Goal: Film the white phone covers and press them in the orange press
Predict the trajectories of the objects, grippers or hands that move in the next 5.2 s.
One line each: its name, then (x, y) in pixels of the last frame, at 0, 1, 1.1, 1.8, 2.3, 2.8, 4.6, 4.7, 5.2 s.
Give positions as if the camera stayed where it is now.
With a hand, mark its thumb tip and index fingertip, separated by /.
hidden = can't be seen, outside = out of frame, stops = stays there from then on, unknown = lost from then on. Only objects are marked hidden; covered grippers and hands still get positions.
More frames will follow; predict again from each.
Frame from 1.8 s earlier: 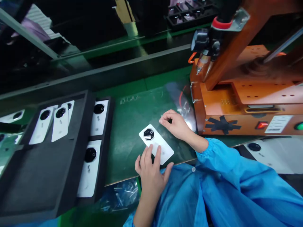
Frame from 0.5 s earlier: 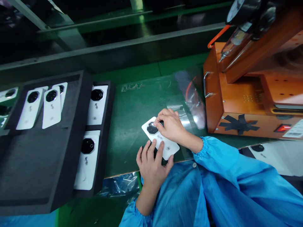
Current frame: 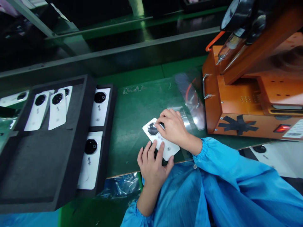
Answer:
white phone cover: (161, 139) (238, 150) (276, 154) outside outside outside (267, 98) stops
left hand: (169, 155)/(164, 144) (231, 147)/(245, 126) (240, 133)/(250, 120) (245, 123)/(248, 119) (245, 122)/(247, 118) (249, 123)/(250, 117) (234, 168)/(225, 178) (234, 168)/(225, 178) (231, 166)/(231, 169)
right hand: (157, 124)/(158, 126) (298, 185)/(287, 173) outside outside outside outside (294, 107)/(281, 101) (293, 107)/(279, 102) unknown

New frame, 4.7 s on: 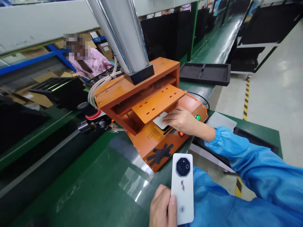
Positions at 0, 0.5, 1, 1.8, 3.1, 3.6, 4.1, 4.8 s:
white phone cover: (183, 188) (182, 184) (182, 179) (185, 175) (210, 136) stops
clear protective film: (135, 185) (135, 185) (135, 185) (135, 185) (135, 185) (135, 184) (136, 197) outside
left hand: (172, 195)/(177, 208) (173, 191)/(179, 191) (174, 189)/(179, 189) (176, 185)/(180, 187) (115, 179)/(113, 175) (129, 195)/(129, 189) (135, 203)/(134, 196) outside

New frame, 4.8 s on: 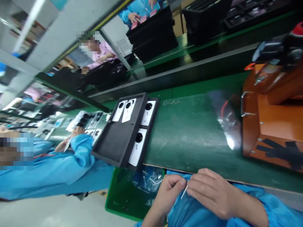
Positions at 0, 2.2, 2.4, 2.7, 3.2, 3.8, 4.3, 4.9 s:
white phone cover: (127, 111) hidden (175, 147) (198, 153) stops
clear protective film: (184, 191) (213, 144) (213, 144) (211, 138) (197, 139) stops
right hand: (198, 196)/(187, 191) (218, 142)/(216, 147) (220, 142)/(217, 147) (214, 134)/(214, 139) (198, 137)/(199, 140) stops

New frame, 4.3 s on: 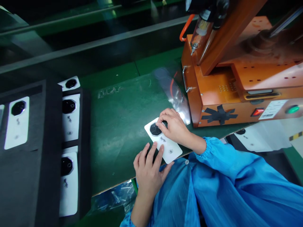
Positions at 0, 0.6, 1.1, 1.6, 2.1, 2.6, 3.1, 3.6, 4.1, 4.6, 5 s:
white phone cover: hidden hidden hidden hidden hidden (302, 88) (243, 165) (247, 145) (246, 138) (265, 147) (252, 141)
white phone cover: (163, 141) (163, 141) (163, 141) (164, 145) outside (275, 96) (247, 85) (247, 87) (247, 87) (247, 87) hidden
left hand: (169, 160)/(163, 147) (170, 160)/(163, 147) (170, 161)/(164, 147) (167, 167)/(166, 153) (273, 102)/(250, 91) (290, 90)/(271, 91) (214, 160)/(208, 169) (216, 145)/(214, 149) (216, 144)/(216, 145) (225, 168)/(232, 162) (206, 161)/(213, 161)
right hand: (158, 123)/(159, 125) (158, 124)/(159, 125) (171, 133)/(167, 122) unknown

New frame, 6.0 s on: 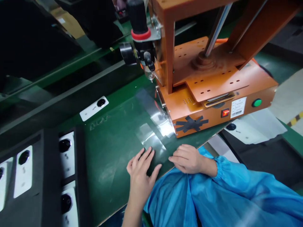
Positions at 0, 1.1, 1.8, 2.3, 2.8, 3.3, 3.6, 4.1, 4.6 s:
white phone cover: (94, 108) (94, 108) (94, 108) (97, 95) (132, 157) (141, 160) (139, 159) stops
clear protective film: (151, 141) (145, 139) (161, 165) (163, 163) (160, 174) (139, 142) (134, 147) stops
left hand: (157, 163)/(153, 150) (152, 162)/(150, 149) (111, 110)/(113, 107) (100, 89)/(97, 93) (129, 166)/(130, 155) (157, 174)/(152, 163) (160, 170)/(152, 161) stops
right hand: (174, 161)/(169, 159) (159, 161)/(158, 160) (172, 164)/(168, 166) (173, 161)/(169, 163) (165, 174)/(163, 176) (141, 135)/(141, 138) (135, 142)/(135, 145) (135, 142)/(137, 145) (136, 142)/(138, 144)

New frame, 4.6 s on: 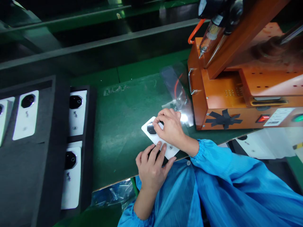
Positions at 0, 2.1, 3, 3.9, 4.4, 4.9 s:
white phone cover: hidden outside outside (238, 166) (236, 165) (243, 163)
white phone cover: (160, 137) outside outside (255, 88) (254, 86) (253, 91)
left hand: (172, 156)/(167, 145) (210, 138)/(219, 128) outside/(288, 76) (218, 162)/(216, 171) (214, 161)/(216, 168) (219, 159)/(222, 164)

